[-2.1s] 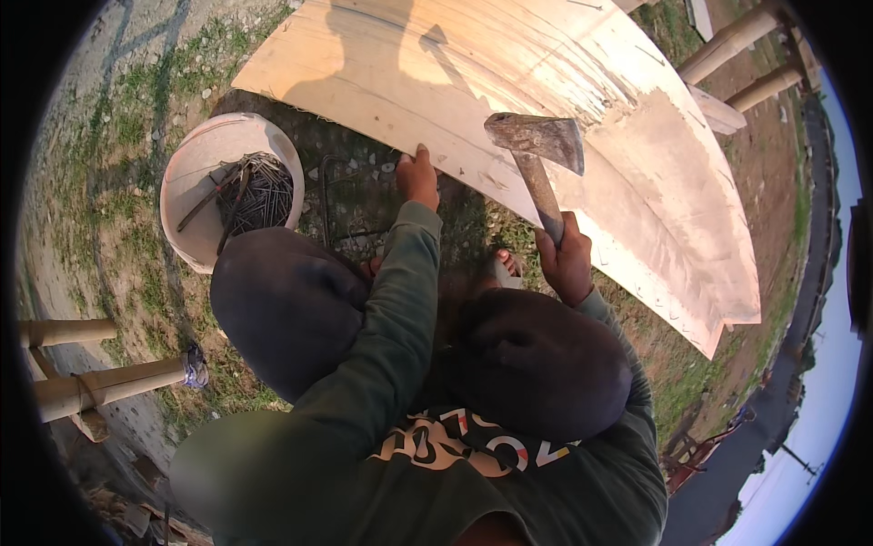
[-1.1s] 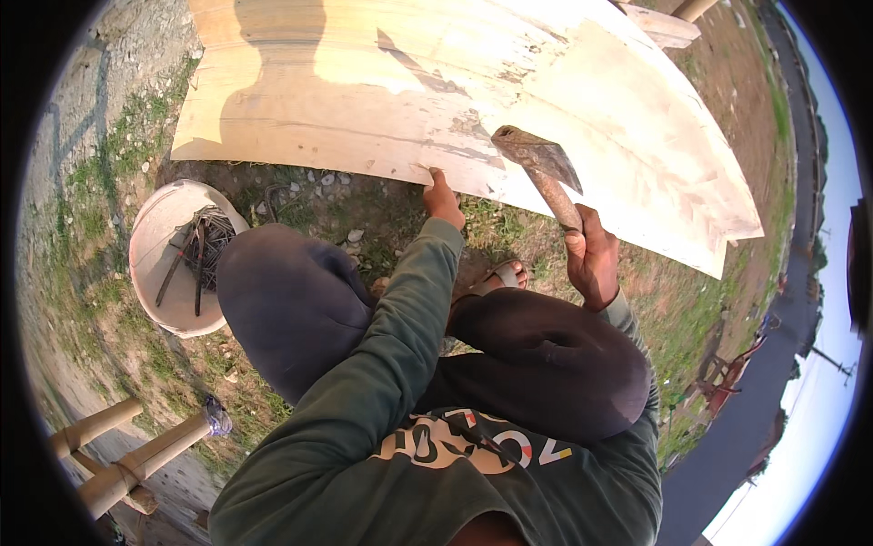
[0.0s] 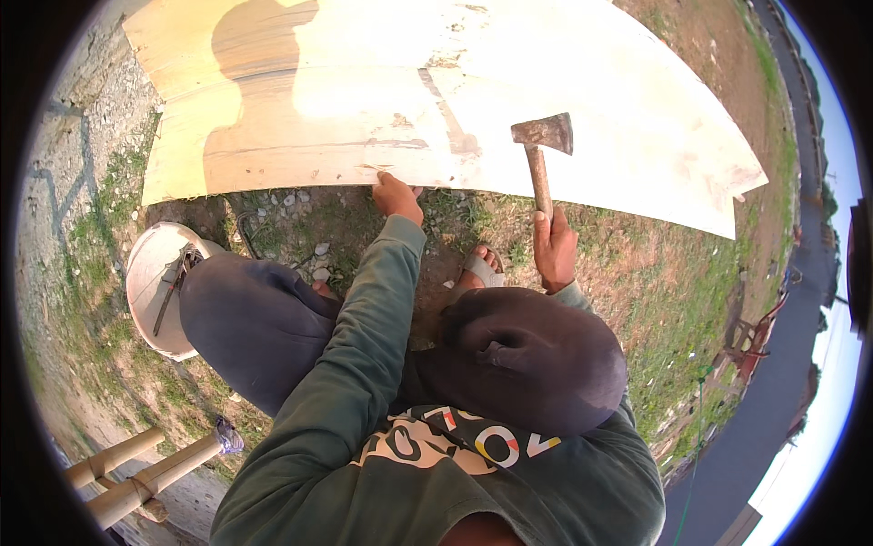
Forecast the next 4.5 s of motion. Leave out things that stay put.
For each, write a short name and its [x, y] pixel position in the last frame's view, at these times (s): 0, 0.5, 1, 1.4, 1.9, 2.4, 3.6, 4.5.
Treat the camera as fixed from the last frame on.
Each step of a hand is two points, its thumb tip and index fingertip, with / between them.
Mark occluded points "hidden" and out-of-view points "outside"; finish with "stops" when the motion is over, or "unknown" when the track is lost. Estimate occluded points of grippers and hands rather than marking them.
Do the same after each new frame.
hatchet with wooden handle: [539, 156] [596, 205] [615, 223] [634, 232] [588, 220] [561, 220] [623, 256] [602, 305]
long plywood formwork: [430, 89] [471, 80] [469, 79] [476, 83] [477, 84] [486, 91] [494, 88] [486, 83]
left hand: [382, 178]/[391, 177] [381, 162]/[388, 169] [377, 161]/[385, 167] [379, 160]/[386, 166] [380, 165]/[387, 172] [376, 166]/[383, 170] [363, 158]/[371, 164] [394, 178]/[407, 196]
right hand: [538, 211]/[541, 222] [592, 255]/[597, 246] [599, 254]/[610, 257] [611, 261]/[614, 258] [573, 256]/[577, 263] [555, 258]/[558, 265] [616, 262]/[622, 270] [580, 325]/[570, 340]

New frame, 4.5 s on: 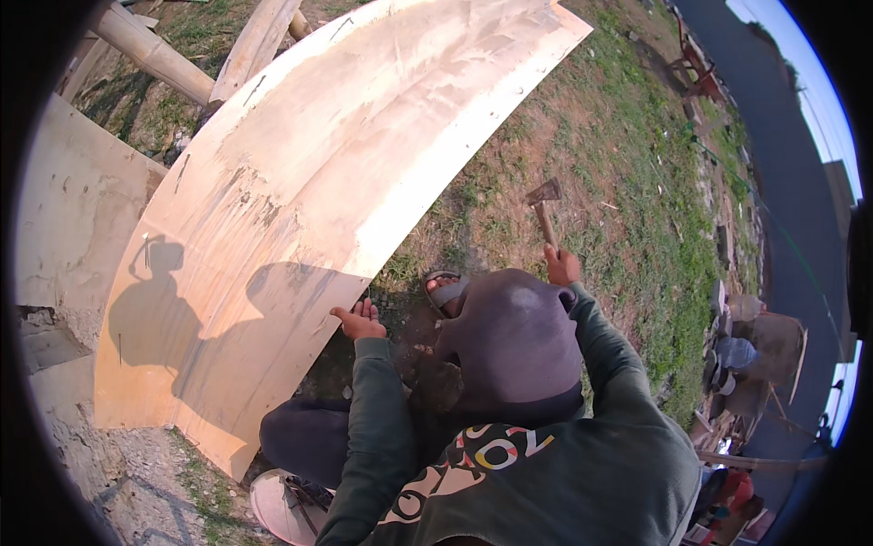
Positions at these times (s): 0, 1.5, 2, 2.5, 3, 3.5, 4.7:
hatchet with wooden handle: [544, 210] [514, 96] [519, 80] [525, 55] [537, 61] [531, 76] [539, 82]
long plywood formwork: [300, 184] [377, 123] [370, 125] [372, 125] [377, 121] stops
left hand: [328, 309]/[349, 304] [429, 175]/[434, 177] [431, 174]/[436, 174] [426, 180]/[428, 178] stops
right hand: [545, 242]/[552, 257] [545, 117]/[553, 111] [549, 105]/[558, 104] [546, 89]/[554, 91] [559, 87]/[568, 83] [562, 91]/[569, 86] [561, 97]/[570, 98]

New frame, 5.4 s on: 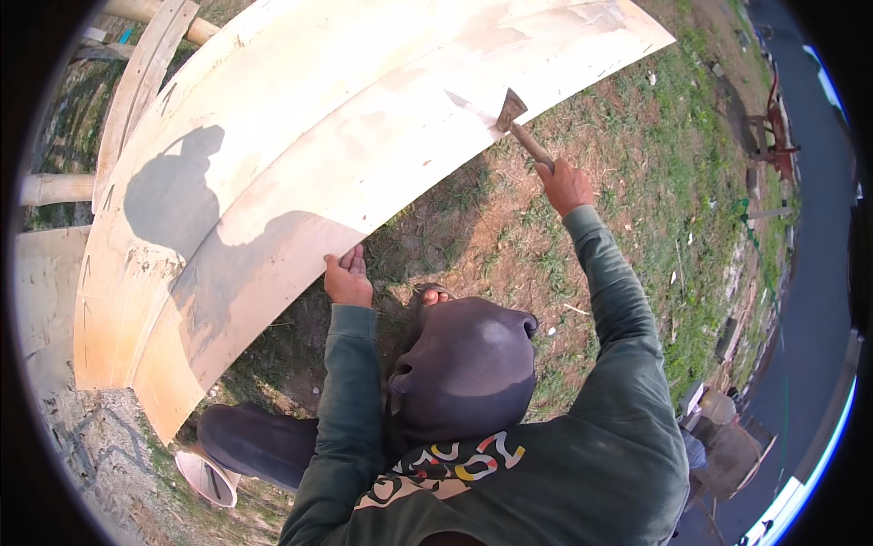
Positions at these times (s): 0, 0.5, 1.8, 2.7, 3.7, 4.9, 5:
hatchet with wooden handle: [520, 130] [474, 168] [598, 81] [596, 81] [607, 89] [626, 65] [611, 70]
long plywood formwork: [293, 157] [265, 196] [341, 114] [368, 88] [400, 69] [410, 66] [401, 69]
left hand: [327, 253]/[342, 245] [351, 253]/[364, 265] [450, 177]/[438, 142] [430, 161]/[438, 136] [432, 161]/[439, 137] [428, 166]/[432, 144] [419, 167]/[424, 145]
right hand: [540, 164]/[558, 171] [481, 211]/[489, 219] [605, 137]/[622, 134] [597, 117]/[608, 120] [612, 117]/[620, 126] [629, 96]/[638, 105] [620, 100]/[632, 111]

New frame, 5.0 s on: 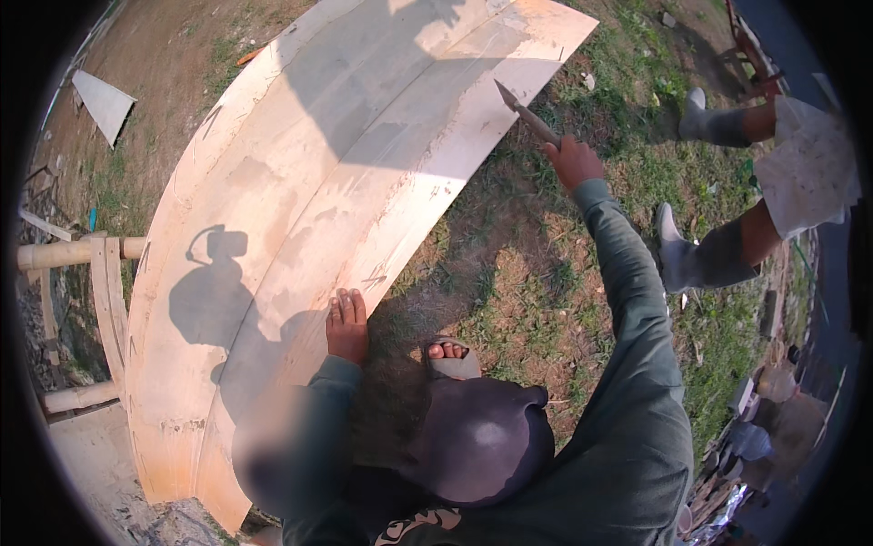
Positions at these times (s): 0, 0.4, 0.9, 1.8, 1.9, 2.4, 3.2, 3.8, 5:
hatchet with wooden handle: [525, 113] [535, 102] [549, 68] [596, 73] [623, 53] [585, 29] [648, 29] [577, 62] [534, 179]
long plywood formwork: [300, 225] [308, 210] [307, 208] [340, 180] [327, 179] [332, 173] [331, 172] [349, 157] [357, 136]
left hand: [350, 317]/[348, 294] [349, 321]/[348, 296] [348, 323]/[346, 300] [351, 328]/[350, 306] [343, 340]/[342, 317] [347, 331]/[344, 306] [346, 330]/[344, 306] [340, 325]/[338, 299] [266, 366]/[264, 340]
right hand: [548, 151]/[569, 156] [551, 140]/[568, 148] [558, 117]/[575, 122] [604, 106]/[614, 107] [611, 102]/[621, 105] [587, 81]/[602, 88] [622, 66]/[624, 83] [588, 87]/[597, 101] [568, 10]/[577, 3]

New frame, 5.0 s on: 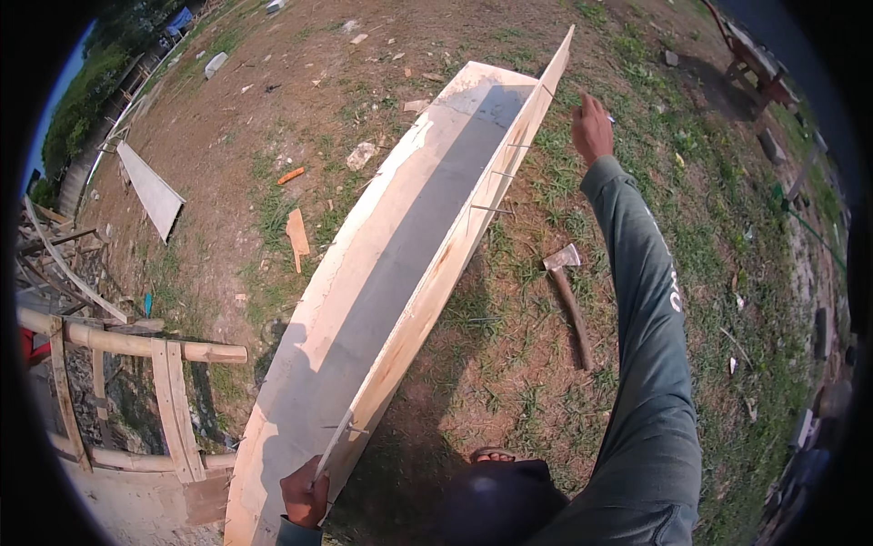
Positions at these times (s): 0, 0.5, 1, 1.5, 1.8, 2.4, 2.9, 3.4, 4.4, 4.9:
long plywood formwork: [396, 280] [404, 280] [406, 269] [395, 286] [365, 317] [359, 334] [352, 333] [347, 342] [358, 334] [350, 332]
left hand: [326, 478]/[324, 458] [333, 483]/[326, 472] [326, 477]/[320, 471] [341, 471]/[329, 466] [342, 461]/[331, 458] [347, 459]/[334, 457] [349, 459]/[334, 457] [345, 455]/[333, 451] [339, 453]/[327, 450] [344, 459]/[333, 454]
right hand: [575, 105]/[582, 93] [577, 153]/[578, 156] [533, 168]/[533, 162] [531, 147]/[543, 161] [539, 151]/[548, 164] [541, 143]/[540, 159] [549, 136]/[546, 156] [600, 201]/[590, 209] [513, 173]/[527, 178] [535, 165]/[539, 183]

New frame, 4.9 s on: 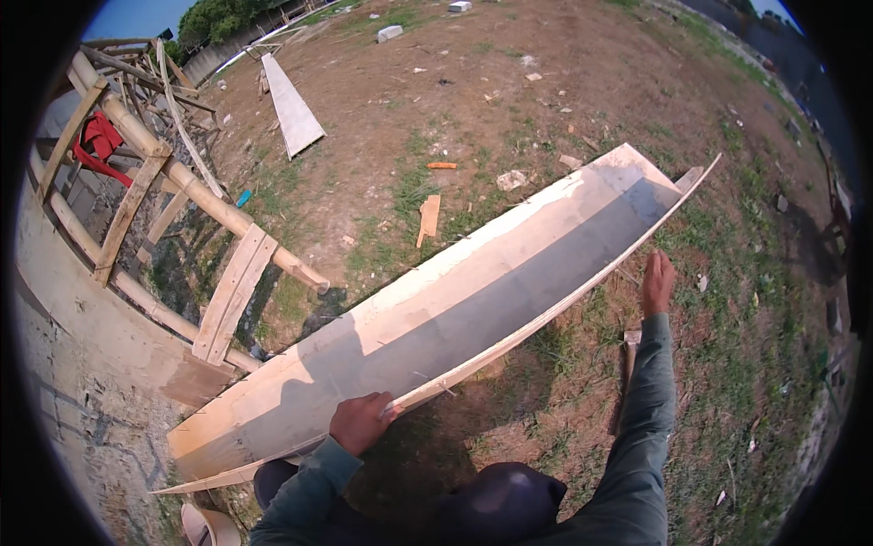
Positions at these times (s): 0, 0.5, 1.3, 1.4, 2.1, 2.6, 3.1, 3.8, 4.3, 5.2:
long plywood formwork: [457, 314] [467, 315] [483, 307] [479, 309] [460, 331] [468, 322] [482, 321] [479, 329] stops
metal nail: [629, 276] [629, 276] [617, 268] [615, 270] [626, 266] [620, 254] [630, 271] hidden hidden hidden
left hand: [398, 412]/[389, 404] [394, 405]/[385, 398] [390, 404]/[381, 395] [390, 404]/[380, 396] [390, 408]/[381, 402] [386, 407]/[374, 402] [393, 408]/[382, 405] [491, 404]/[516, 422] [482, 399]/[493, 413] [467, 395]/[485, 403]
right hand: [654, 251]/[652, 266] [682, 332]/[672, 329] [622, 279]/[619, 298] [614, 276]/[613, 298] [643, 266]/[631, 281] [637, 244]/[639, 263] [646, 274]/[640, 290] [508, 413]/[522, 414] [494, 400]/[501, 395] [543, 377]/[554, 378]

